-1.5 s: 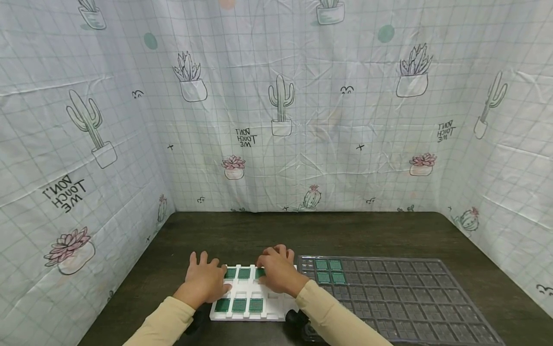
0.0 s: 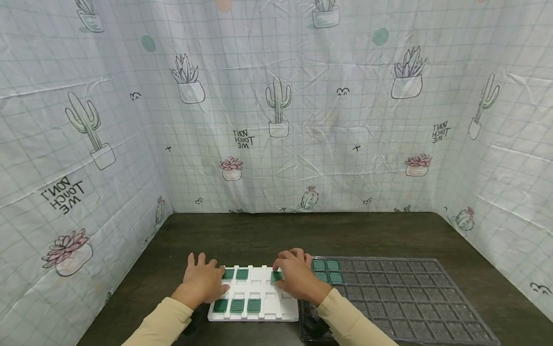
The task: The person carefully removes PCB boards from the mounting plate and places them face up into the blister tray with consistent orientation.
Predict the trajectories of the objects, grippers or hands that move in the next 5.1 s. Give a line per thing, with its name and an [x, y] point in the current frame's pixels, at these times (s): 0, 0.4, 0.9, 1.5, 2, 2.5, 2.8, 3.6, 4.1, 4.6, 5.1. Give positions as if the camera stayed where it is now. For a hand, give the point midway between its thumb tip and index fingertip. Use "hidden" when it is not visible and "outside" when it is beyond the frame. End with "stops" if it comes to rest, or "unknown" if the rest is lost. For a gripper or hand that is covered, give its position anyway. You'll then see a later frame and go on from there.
green square PCB board: [276, 276] [280, 276] [284, 278] [289, 282] [295, 282] [302, 284] [304, 284] [314, 286] [318, 288] [321, 288] [323, 289]
right hand: [278, 280] [281, 279] [285, 282] [290, 286] [295, 287] [302, 288] [305, 288] [314, 291] [318, 292] [323, 293] [325, 294]

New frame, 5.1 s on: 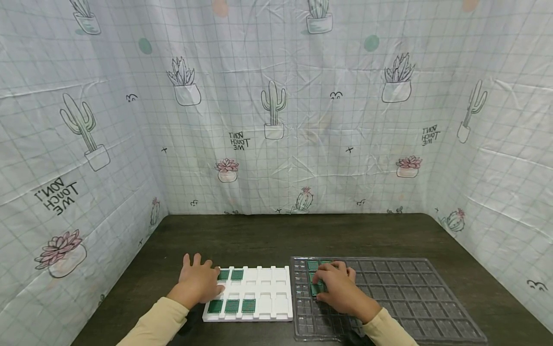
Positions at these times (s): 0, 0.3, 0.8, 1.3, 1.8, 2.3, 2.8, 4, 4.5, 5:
right hand: [318, 294] [319, 293] [319, 294] [319, 294] [318, 294] [314, 294] [309, 295] [296, 296] [289, 295] [280, 298]

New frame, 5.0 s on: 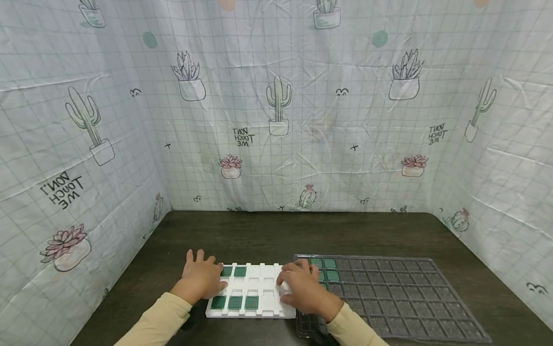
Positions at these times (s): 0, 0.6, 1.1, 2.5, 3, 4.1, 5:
right hand: [283, 296] [270, 301] [265, 304] [253, 307] [253, 307] [253, 307] [258, 304]

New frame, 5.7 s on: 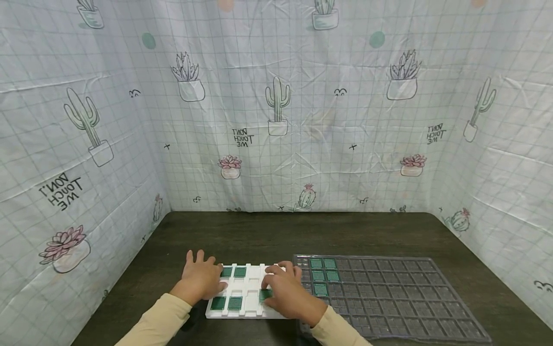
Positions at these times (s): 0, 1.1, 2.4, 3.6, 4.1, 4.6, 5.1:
green square PCB board: [266, 296] [285, 293] [301, 287] [322, 286] [330, 287] [335, 286] [337, 287]
right hand: [267, 299] [286, 297] [301, 292] [320, 292] [328, 292] [334, 292] [337, 292]

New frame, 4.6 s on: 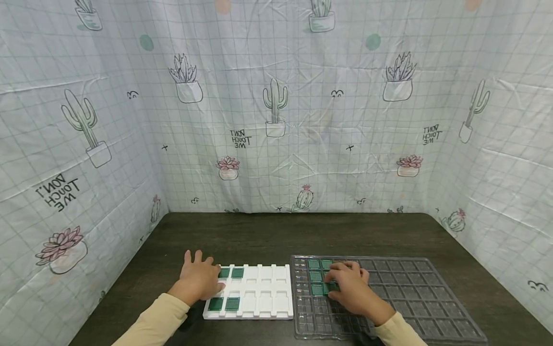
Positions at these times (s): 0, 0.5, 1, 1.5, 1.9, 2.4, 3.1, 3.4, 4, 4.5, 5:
right hand: [331, 292] [334, 292] [336, 292] [335, 291] [332, 290] [323, 290] [311, 288] [306, 287] [297, 284] [291, 283] [281, 281]

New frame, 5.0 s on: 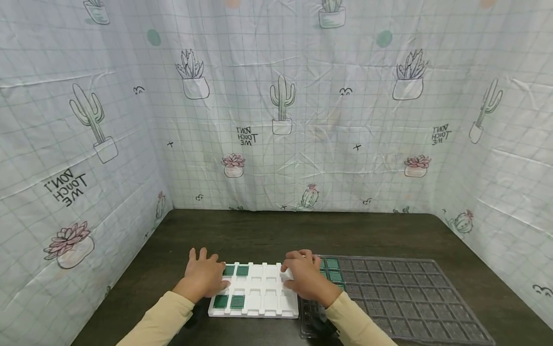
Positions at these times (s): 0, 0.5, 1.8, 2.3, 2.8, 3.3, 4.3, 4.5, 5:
right hand: [287, 280] [278, 278] [261, 271] [253, 269] [246, 270] stops

